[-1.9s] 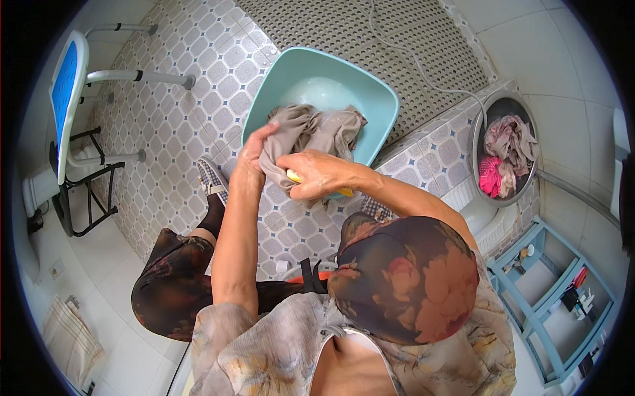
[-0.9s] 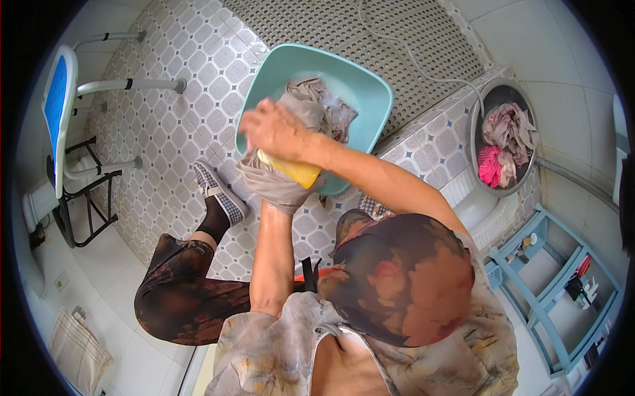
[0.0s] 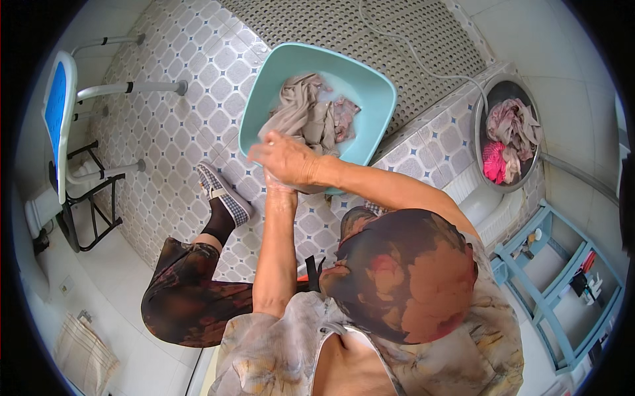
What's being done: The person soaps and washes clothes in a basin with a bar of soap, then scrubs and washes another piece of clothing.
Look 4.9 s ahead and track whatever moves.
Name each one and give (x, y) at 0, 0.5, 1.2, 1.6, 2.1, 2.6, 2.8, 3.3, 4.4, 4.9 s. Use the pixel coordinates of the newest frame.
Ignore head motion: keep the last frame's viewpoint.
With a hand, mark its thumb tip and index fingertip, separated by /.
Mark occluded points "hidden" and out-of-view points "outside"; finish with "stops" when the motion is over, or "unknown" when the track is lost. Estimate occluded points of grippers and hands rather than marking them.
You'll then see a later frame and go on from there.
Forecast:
grey-beige garment: (303, 121) (305, 121) (307, 153) (305, 147) (306, 126) (298, 132) (301, 138) (303, 123) (315, 131) (312, 136)
yellow soap bar: hidden hidden hidden (325, 137) (284, 151) (278, 188) (272, 152) hidden (353, 101) (342, 135)
left hand: (274, 146)/(284, 134) (271, 152)/(288, 135) (277, 150)/(302, 139) (302, 150)/(302, 142) (280, 126)/(290, 124) (283, 110)/(319, 106) (283, 122)/(310, 105) (279, 117)/(306, 100) (312, 98)/(313, 95) (320, 142)/(322, 141)
right hand: (269, 158)/(257, 147) (282, 161)/(271, 141) (286, 137)/(277, 130) (300, 116)/(306, 121) (277, 154)/(272, 144) (265, 198)/(258, 169) (263, 161)/(254, 139) (270, 159)/(261, 143) (315, 79)/(314, 79) (323, 129)/(322, 127)

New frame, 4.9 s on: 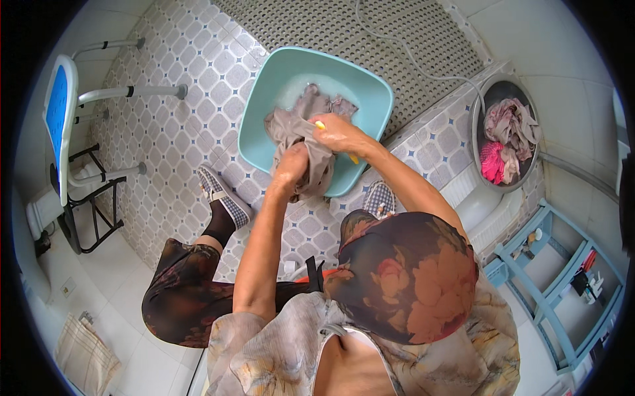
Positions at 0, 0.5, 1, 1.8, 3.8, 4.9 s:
grey-beige garment: (306, 141) (297, 131) (306, 138) (309, 132) (327, 157) (300, 185)
yellow soap bar: (335, 139) (281, 186) (331, 134) hidden hidden (332, 175)
left hand: (314, 146)/(317, 145) (252, 123)/(272, 104) (287, 126)/(297, 116) (286, 134)/(297, 131) (292, 124)/(302, 121) (291, 92)/(304, 83)
right hand: (315, 133)/(315, 132) (273, 189)/(267, 177) (294, 105)/(294, 106) (278, 158)/(272, 145) (285, 128)/(294, 129) (247, 151)/(259, 140)

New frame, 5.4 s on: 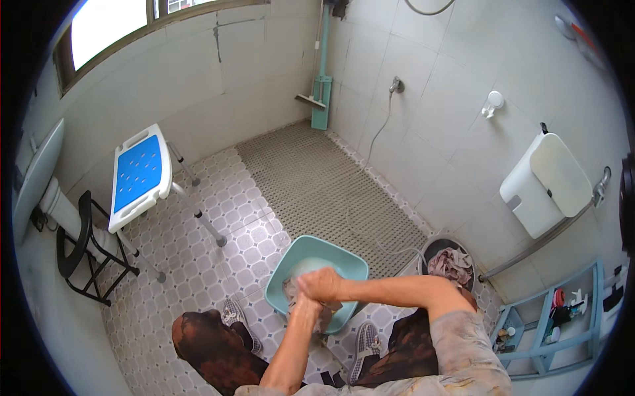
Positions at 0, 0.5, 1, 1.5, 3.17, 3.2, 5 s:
grey-beige garment: (317, 305) (326, 292) (315, 299) (325, 308) (329, 293) (330, 293) (312, 306)
left hand: (317, 271)/(326, 271) (316, 263)/(333, 262) (293, 263)/(297, 264) (317, 261)/(323, 258) (316, 269)/(330, 271) (317, 270)/(331, 271) (310, 267)/(323, 272)
right hand: (301, 290)/(304, 286) (309, 252)/(314, 253) (308, 248)/(312, 254) (319, 268)/(324, 267) (294, 288)/(301, 284) (287, 294)/(294, 289) (305, 265)/(311, 270)

